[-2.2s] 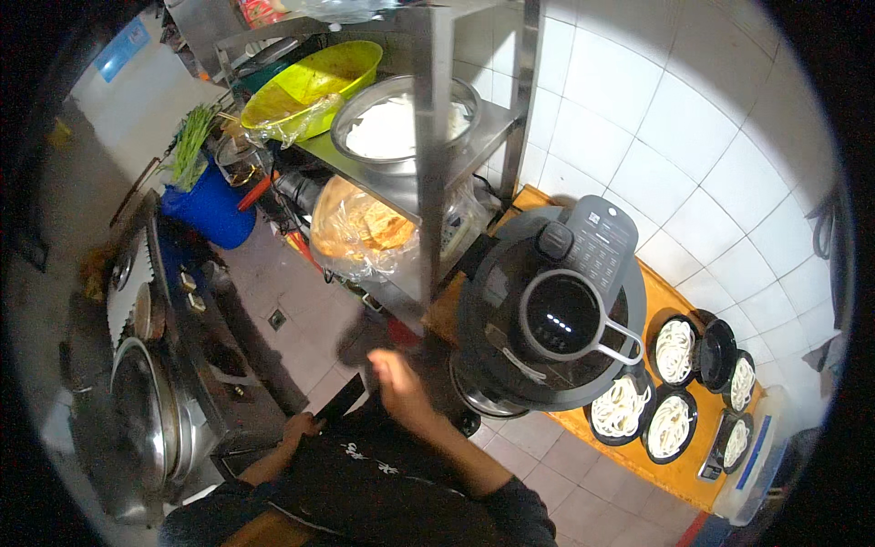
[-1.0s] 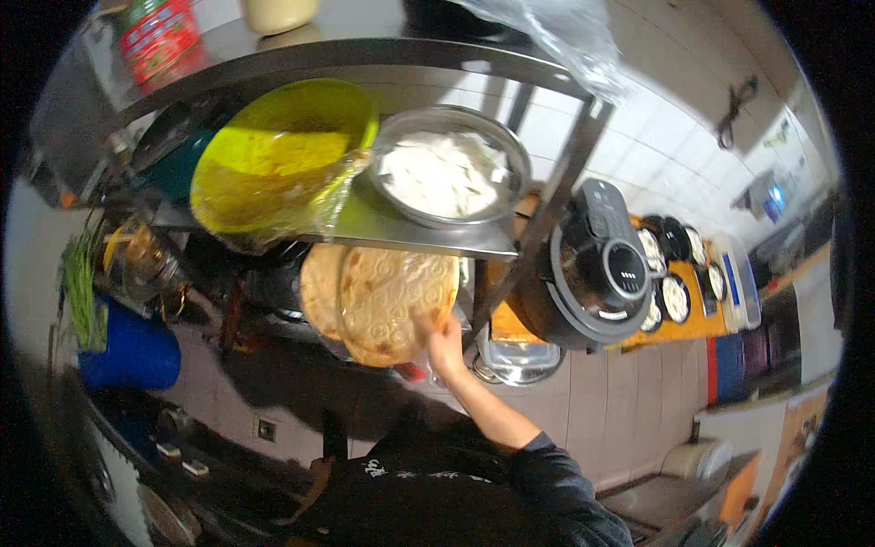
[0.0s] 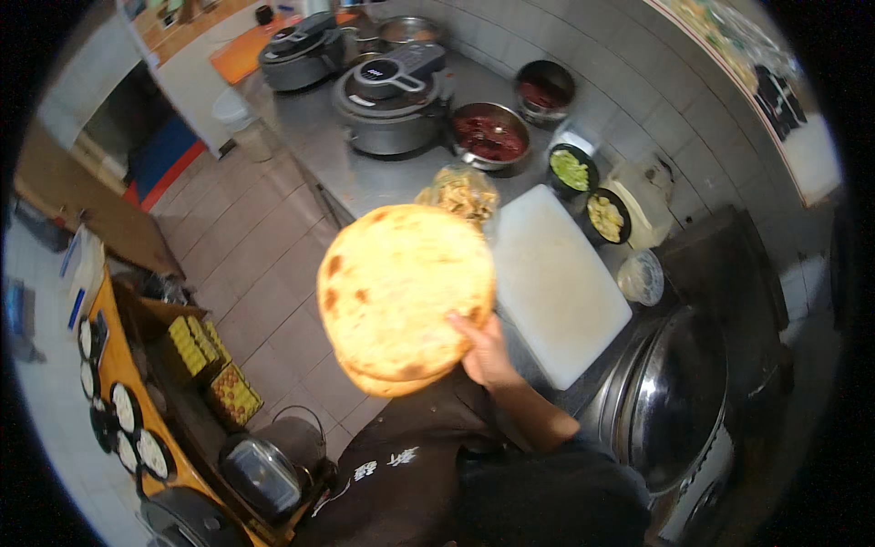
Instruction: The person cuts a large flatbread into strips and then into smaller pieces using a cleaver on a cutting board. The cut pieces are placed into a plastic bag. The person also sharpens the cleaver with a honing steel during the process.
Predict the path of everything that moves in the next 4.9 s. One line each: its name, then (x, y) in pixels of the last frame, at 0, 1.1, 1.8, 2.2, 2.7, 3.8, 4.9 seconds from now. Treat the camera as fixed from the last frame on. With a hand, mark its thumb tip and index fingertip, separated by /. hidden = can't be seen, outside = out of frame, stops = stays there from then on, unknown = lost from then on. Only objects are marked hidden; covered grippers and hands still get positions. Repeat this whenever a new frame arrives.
steel cleaver: (324, 361) (445, 242) (506, 249) (514, 245) (549, 266) (519, 248) (523, 254)
stack of round flatbreads: (406, 295) (561, 292) stops
left hand: (310, 467)/(308, 478) (344, 367)/(327, 379) (479, 265)/(459, 270) (486, 261)/(473, 259) (489, 263)/(471, 263) stops
right hand: (452, 322)/(456, 297) (573, 323)/(582, 321) (554, 331)/(551, 334) (563, 334)/(560, 342) (582, 329)/(576, 332) (575, 256)/(587, 253) (574, 298)/(588, 282)

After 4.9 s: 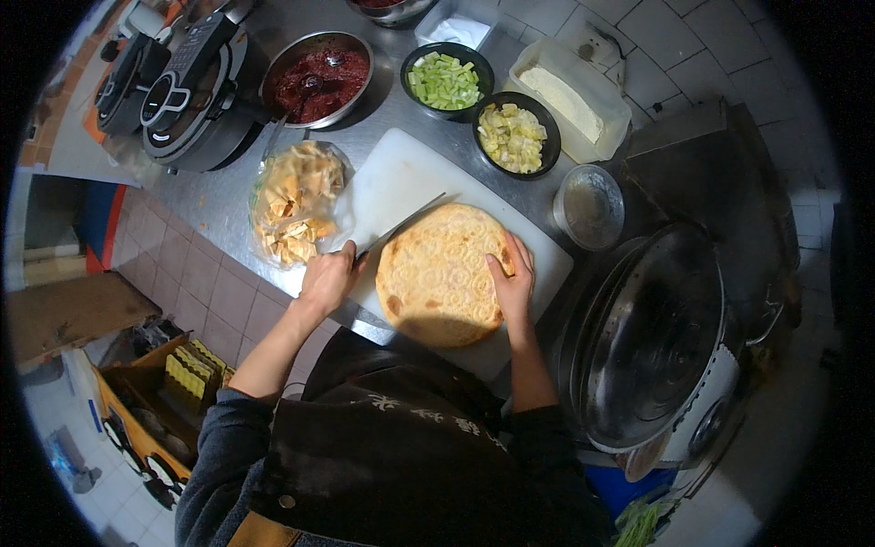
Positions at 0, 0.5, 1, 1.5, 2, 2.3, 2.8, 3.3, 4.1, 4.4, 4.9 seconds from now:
steel cleaver: (403, 223) (389, 229) (433, 243) (435, 245) (449, 230) (433, 242) (444, 242) (453, 227) (416, 251) (414, 236) (423, 236)
left hand: (363, 261)/(345, 260) (353, 266)/(347, 258) (362, 290)/(378, 264) (370, 284)/(374, 269) (386, 271)/(394, 251) (371, 283)/(375, 265) (377, 282)/(391, 246) (389, 266)/(399, 241) (357, 284)/(357, 277) (355, 269)/(360, 254) (364, 277)/(369, 262)
right hand: (490, 258)/(507, 233) (457, 244)/(458, 228) (450, 243)/(451, 232) (450, 245)/(450, 236) (447, 243)/(449, 236) (451, 243)/(451, 234) (445, 253)/(447, 249) (442, 244)/(449, 234) (438, 244)/(447, 242) (440, 240)/(449, 236) (461, 249)/(461, 238)

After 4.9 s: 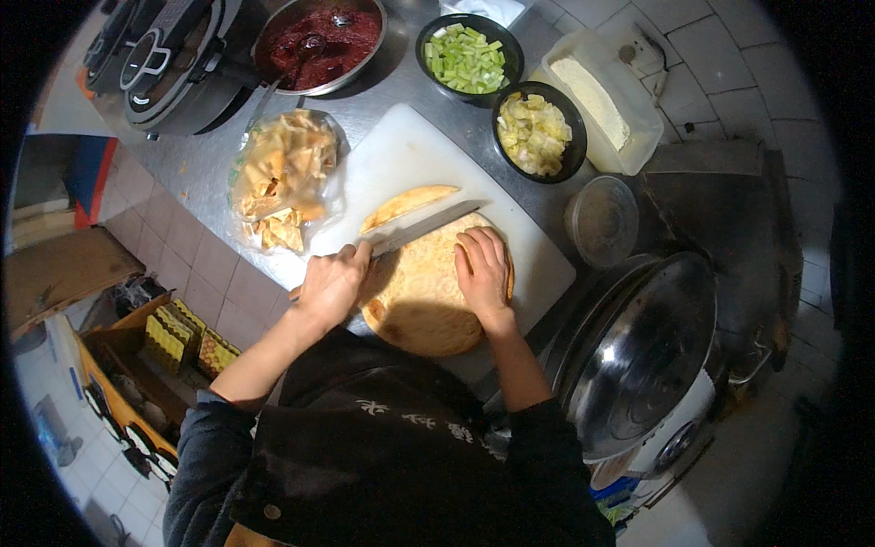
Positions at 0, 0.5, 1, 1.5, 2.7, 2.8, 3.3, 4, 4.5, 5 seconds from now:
steel cleaver: (421, 228) (449, 250) (448, 252) (477, 232) (468, 240) (432, 254) (402, 272) (382, 245) (421, 253) (468, 264)
left hand: (352, 267)/(358, 252) (379, 285)/(388, 268) (370, 286)/(387, 256) (401, 260)/(416, 235) (396, 263)/(409, 250) (353, 284)/(372, 259) (331, 301)/(338, 290) (327, 285)/(320, 279) (345, 293)/(356, 275) (393, 292)/(412, 271)
right hand: (460, 246)/(462, 235) (462, 253)/(464, 240) (461, 252)/(463, 242) (459, 246)/(464, 246) (436, 270)/(442, 260) (437, 259)/(441, 256) (429, 270)/(436, 261) (438, 261)/(438, 253) (454, 262)/(456, 253) (476, 265)/(477, 254)

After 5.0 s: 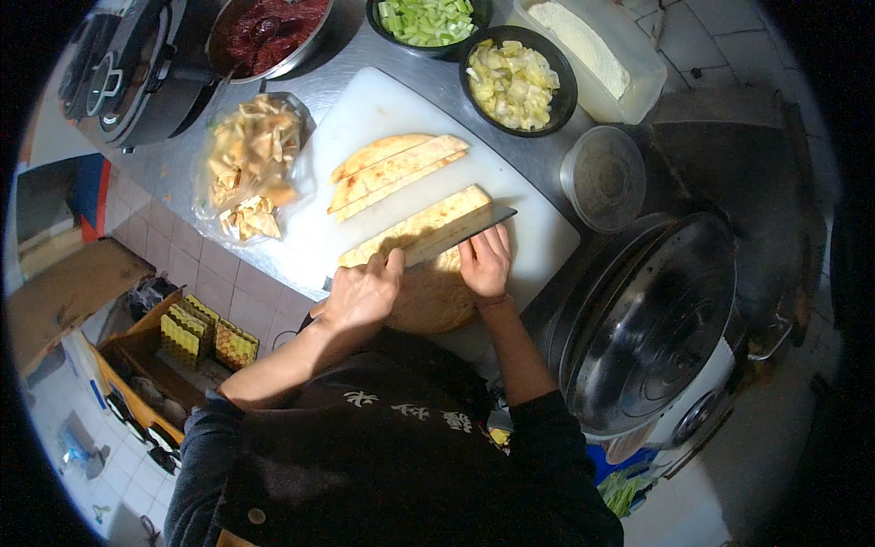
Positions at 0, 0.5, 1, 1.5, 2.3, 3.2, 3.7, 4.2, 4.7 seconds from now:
steel cleaver: (453, 235) (456, 233) (475, 219) (436, 240) (384, 266) (385, 210) (409, 231) (462, 252) (459, 252)
left hand: (373, 273)/(392, 248) (386, 266)/(385, 263) (400, 250)/(411, 220) (366, 276)/(368, 269) (313, 299)/(316, 295) (326, 256)/(327, 240) (334, 282)/(343, 265) (393, 283)/(394, 281) (388, 287)/(392, 270)
right hand: (464, 235)/(464, 223) (456, 241)/(462, 233) (431, 259)/(437, 244) (421, 268)/(427, 253) (434, 247)/(435, 243) (430, 245)/(431, 238) (431, 249)/(435, 240) (475, 246)/(474, 235) (465, 257)/(469, 248)

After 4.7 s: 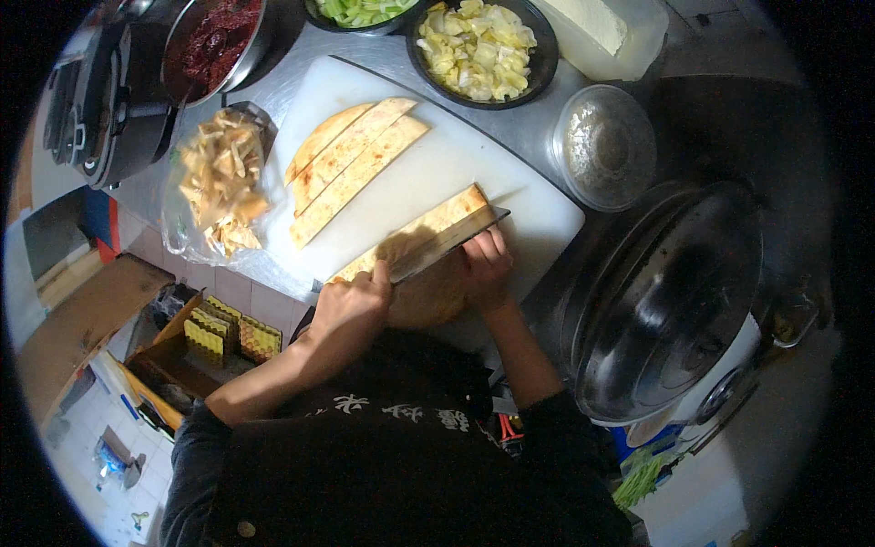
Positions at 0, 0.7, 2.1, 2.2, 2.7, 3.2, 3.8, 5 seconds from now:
steel cleaver: (444, 243) (475, 220) (436, 243) (436, 244) (435, 242) (444, 231) (452, 229) (405, 261)
left hand: (370, 289)/(372, 271) (397, 267)/(397, 246) (358, 277)/(367, 256) (357, 279)/(366, 257) (351, 285)/(370, 248) (369, 272)/(375, 255) (378, 272)/(385, 253) (340, 304)/(341, 296)
right hand: (454, 247)/(458, 236) (429, 266)/(431, 249) (476, 195)/(476, 193) (476, 195)/(477, 193) (494, 191)/(492, 187) (494, 393)/(499, 384) (451, 242)/(454, 233) (415, 262)/(417, 257)

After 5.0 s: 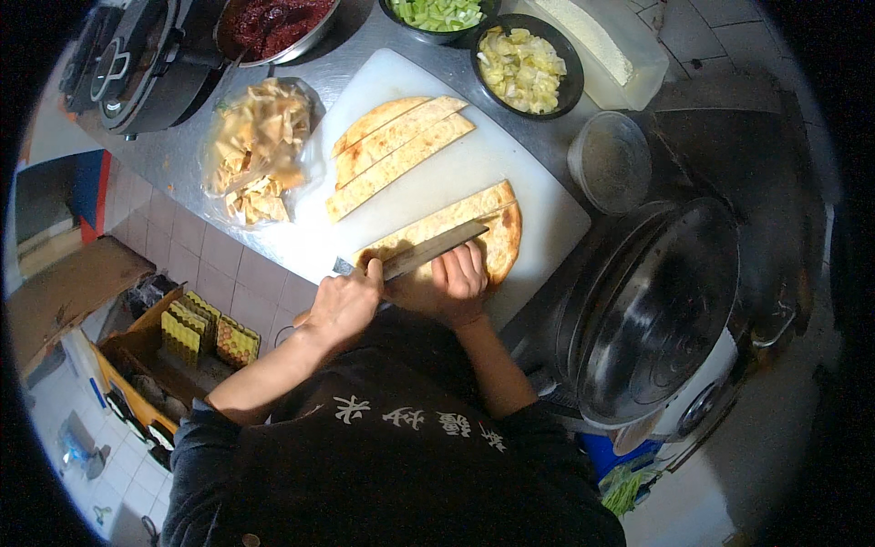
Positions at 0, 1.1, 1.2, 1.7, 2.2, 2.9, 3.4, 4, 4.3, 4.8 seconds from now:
steel cleaver: (431, 249) (400, 260) (405, 257) (423, 221) (432, 215) (473, 217) (468, 217) (493, 197) (487, 205) (479, 212)
stack of round flatbreads: (443, 253) (434, 253) (436, 252) (448, 265) (448, 246) (441, 229) (445, 227) (440, 225) (442, 226) (432, 232)
left hand: (362, 287)/(364, 279) (329, 300)/(328, 293) (347, 288)/(344, 280) (368, 257)/(360, 247) (358, 260)/(370, 235) (381, 260)/(405, 231) (382, 257)/(405, 222) (412, 234)/(433, 192) (404, 236)/(422, 205) (409, 244)/(413, 232)
right hand: (436, 253)/(438, 249) (435, 253)/(437, 244) (437, 251)/(439, 244) (432, 291)/(448, 265) (450, 298)/(452, 265) (482, 213)/(488, 198) (478, 215)/(483, 201) (469, 222)/(474, 213) (446, 237)/(454, 226) (434, 247)/(443, 234)

